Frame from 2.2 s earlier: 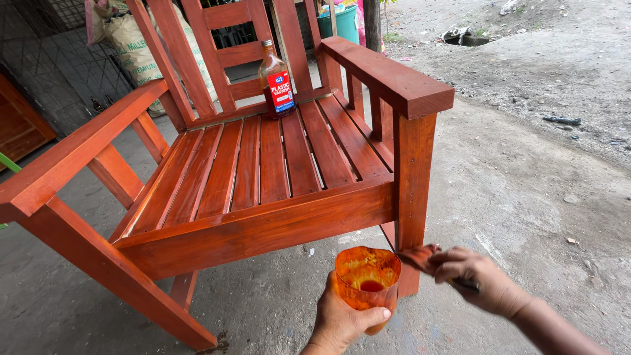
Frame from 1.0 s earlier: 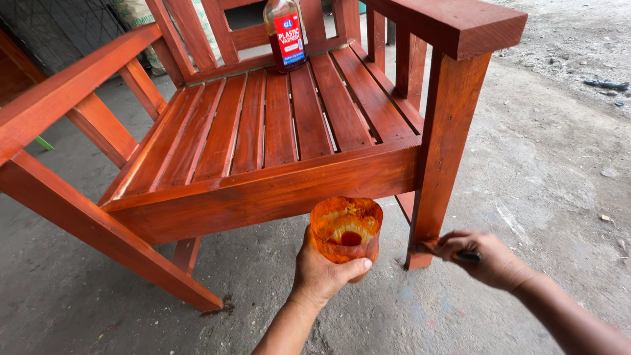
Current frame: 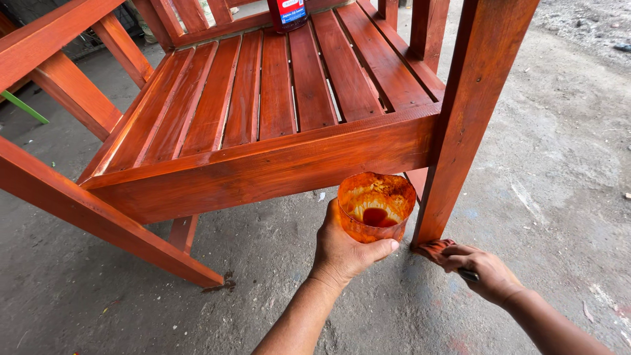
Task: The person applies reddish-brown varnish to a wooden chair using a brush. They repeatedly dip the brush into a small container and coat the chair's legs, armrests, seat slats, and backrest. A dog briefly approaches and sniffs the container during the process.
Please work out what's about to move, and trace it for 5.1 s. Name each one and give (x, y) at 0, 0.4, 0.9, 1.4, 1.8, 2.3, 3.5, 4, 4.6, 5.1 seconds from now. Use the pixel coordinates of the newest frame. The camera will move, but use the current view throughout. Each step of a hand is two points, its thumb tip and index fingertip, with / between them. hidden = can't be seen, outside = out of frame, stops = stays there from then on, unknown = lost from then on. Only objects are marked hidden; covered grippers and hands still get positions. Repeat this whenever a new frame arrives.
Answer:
cut plastic bottle cup of varnish: (376, 208) (372, 213) (362, 211) (371, 207) (375, 190) (378, 175) (374, 174) (358, 167) (366, 165) (380, 165)
cloth-wrapped paintbrush with yellow-black handle: (448, 260) (444, 266) (452, 266) (463, 235) (522, 168) (567, 101) (535, 110) (595, 115) (522, 135) (603, 81)
left hand: (394, 243)/(356, 198) (394, 247)/(356, 204) (383, 246)/(347, 200) (393, 242)/(355, 191) (400, 227)/(359, 172) (405, 216)/(361, 162) (403, 214)/(359, 159) (385, 207)/(341, 152) (393, 206)/(350, 151) (410, 206)/(365, 149)
right hand: (453, 268)/(437, 265) (447, 276)/(433, 271) (457, 279)/(442, 271) (467, 242)/(457, 239) (520, 183)/(508, 176) (546, 127)/(542, 123) (532, 142)/(518, 135) (576, 142)/(572, 142) (519, 167)/(507, 166) (557, 122)/(563, 119)

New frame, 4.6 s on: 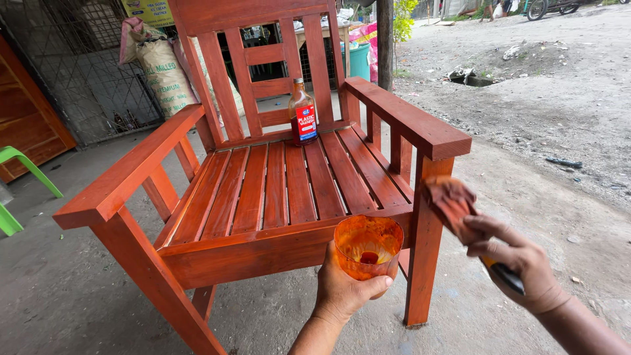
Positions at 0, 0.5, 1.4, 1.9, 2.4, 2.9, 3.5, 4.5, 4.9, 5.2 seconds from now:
cut plastic bottle cup of varnish: (368, 249) (378, 249) (363, 240) (369, 240) (361, 237) (357, 238) (369, 239) (360, 233) (356, 234) (354, 234)
cloth-wrapped paintbrush with yellow-black handle: (471, 232) (498, 206) (483, 210) (550, 181) (533, 181) (538, 195) (518, 187) (521, 188) (536, 163) (525, 175)
left hand: (389, 280)/(355, 238) (401, 280)/(366, 238) (387, 270)/(351, 228) (391, 269)/(355, 225) (384, 268)/(350, 224) (382, 269)/(348, 224) (391, 271)/(356, 227) (385, 264)/(349, 220) (380, 264)/(345, 221) (378, 265)/(345, 222)
right hand: (474, 254)/(465, 253) (482, 226)/(483, 225) (476, 225)/(483, 227) (554, 189)/(568, 196) (536, 187)/(550, 195) (525, 203)/(534, 210) (505, 197)/(516, 201) (519, 201)/(527, 204) (526, 174)/(528, 181) (517, 185)/(518, 187)

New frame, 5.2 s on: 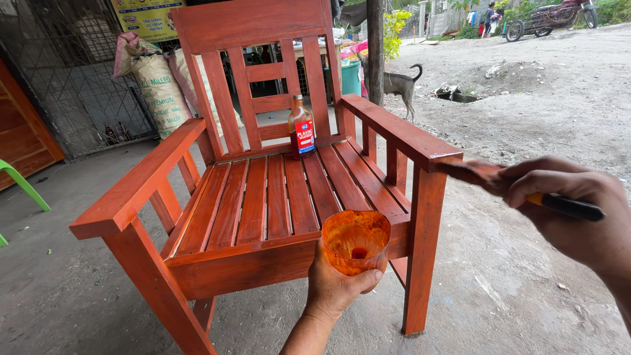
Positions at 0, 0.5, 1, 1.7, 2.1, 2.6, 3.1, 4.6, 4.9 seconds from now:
cut plastic bottle cup of varnish: (356, 244) (350, 242) (348, 245) (337, 254) (283, 268) (194, 304) (145, 301) (82, 234) (91, 204)
cloth-wrapped paintbrush with yellow-black handle: (513, 187) (495, 203) (474, 215) (426, 217) (367, 231) (250, 252) (229, 225) (211, 160) (216, 156)
left hand: (380, 272)/(347, 232) (375, 271)/(341, 231) (371, 274)/(337, 234) (359, 281)/(325, 243) (304, 293)/(275, 259) (215, 329)/(189, 292) (168, 324)/(139, 287) (119, 242)/(72, 228) (124, 212)/(79, 201)
right hand: (506, 196)/(507, 197) (479, 214)/(485, 218) (467, 229)/(467, 233) (420, 227)/(417, 224) (361, 234)/(361, 231) (245, 251)/(251, 249) (233, 212)/(239, 209) (205, 161)/(209, 158) (212, 158)/(216, 154)

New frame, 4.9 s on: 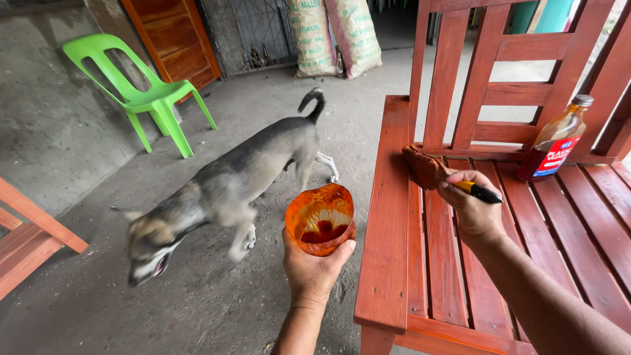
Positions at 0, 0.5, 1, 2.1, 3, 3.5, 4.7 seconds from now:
cut plastic bottle cup of varnish: (319, 220) (327, 203) (353, 133) (348, 96) (334, 82) (300, 96) (319, 83)
cloth-wrapped paintbrush with yellow-black handle: (449, 177) (463, 276) (440, 243) (419, 96) (398, 190) hidden (386, 125)
left hand: (351, 240)/(306, 211) (362, 226)/(312, 198) (392, 150)/(335, 133) (377, 104)/(337, 95) (376, 93)/(316, 80) (351, 108)/(283, 96) (349, 86)/(308, 85)
right hand: (442, 178)/(451, 175) (463, 289)/(463, 290) (428, 259)/(434, 249) (419, 104)/(417, 99) (403, 204)/(392, 204) unknown

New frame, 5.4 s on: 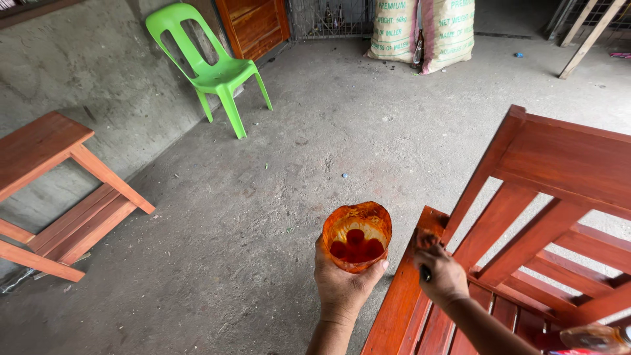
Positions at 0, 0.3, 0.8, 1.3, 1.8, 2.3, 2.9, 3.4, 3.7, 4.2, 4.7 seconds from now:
cut plastic bottle cup of varnish: (356, 238) (340, 280) outside outside outside outside outside outside outside outside outside
cloth-wrapped paintbrush with yellow-black handle: (426, 255) (401, 312) outside outside outside outside outside outside outside outside outside
left hand: (384, 260)/(344, 229) (373, 308)/(326, 270) outside outside outside outside outside outside outside outside outside
right hand: (430, 262)/(415, 265) (402, 330)/(393, 327) outside outside outside outside outside outside outside outside outside

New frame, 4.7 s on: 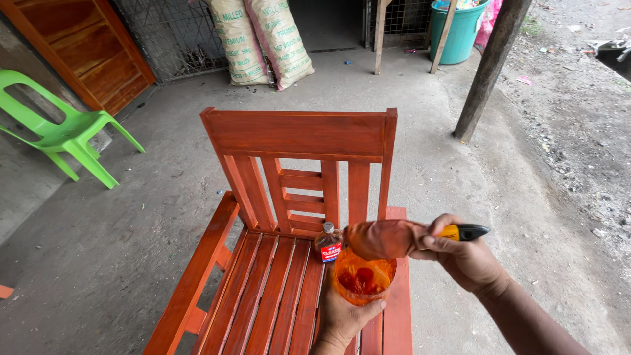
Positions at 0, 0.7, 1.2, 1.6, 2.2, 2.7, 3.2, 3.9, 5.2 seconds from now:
cut plastic bottle cup of varnish: (363, 275) (354, 262) (351, 255) (345, 251) (354, 281) (351, 340) outside outside outside
cloth-wrapped paintbrush with yellow-black handle: (416, 237) (409, 296) (405, 240) (402, 224) (398, 270) (401, 324) outside outside outside
left hand: (382, 300)/(353, 261) (374, 282)/(343, 254) (371, 272)/(339, 247) (367, 266)/(334, 246) (378, 302)/(341, 275) outside/(334, 331) outside outside outside
right hand: (426, 237)/(430, 236) (415, 310)/(402, 298) (408, 252)/(401, 249) (405, 231)/(399, 230) (404, 280)/(396, 280) (404, 338)/(399, 339) outside outside outside

